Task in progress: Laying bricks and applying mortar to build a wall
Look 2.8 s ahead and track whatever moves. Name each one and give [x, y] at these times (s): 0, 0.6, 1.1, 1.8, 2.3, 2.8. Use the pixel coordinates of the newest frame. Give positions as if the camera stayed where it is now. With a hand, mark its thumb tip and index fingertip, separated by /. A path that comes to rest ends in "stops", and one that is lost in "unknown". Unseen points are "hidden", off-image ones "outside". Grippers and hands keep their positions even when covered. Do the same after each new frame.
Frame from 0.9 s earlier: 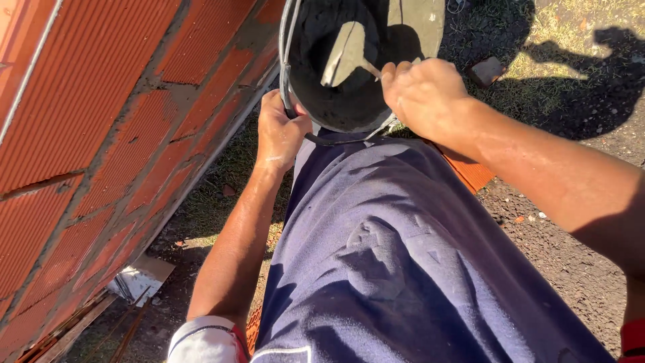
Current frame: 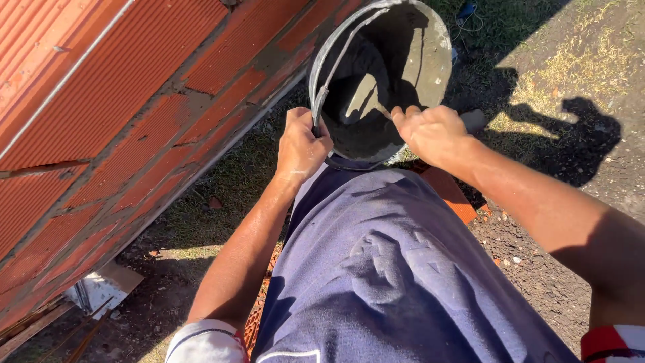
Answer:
black mortar bucket: [379, 81] [385, 84] [382, 76] [377, 80] [318, 128] [242, 166]
bricklaying trowel: [364, 100] [404, 104] [416, 95] [367, 129] [470, 83] [409, 32]
left hand: [323, 142]/[323, 137] [329, 145]/[329, 138] [333, 142]/[332, 139] [326, 146]/[323, 142] [274, 176]/[272, 173] [194, 211]/[191, 208]
right hand: [418, 124]/[404, 113] [435, 142]/[431, 131] [448, 152]/[448, 141] [402, 154]/[406, 176] [433, 166]/[413, 171] [342, 88]/[340, 87]

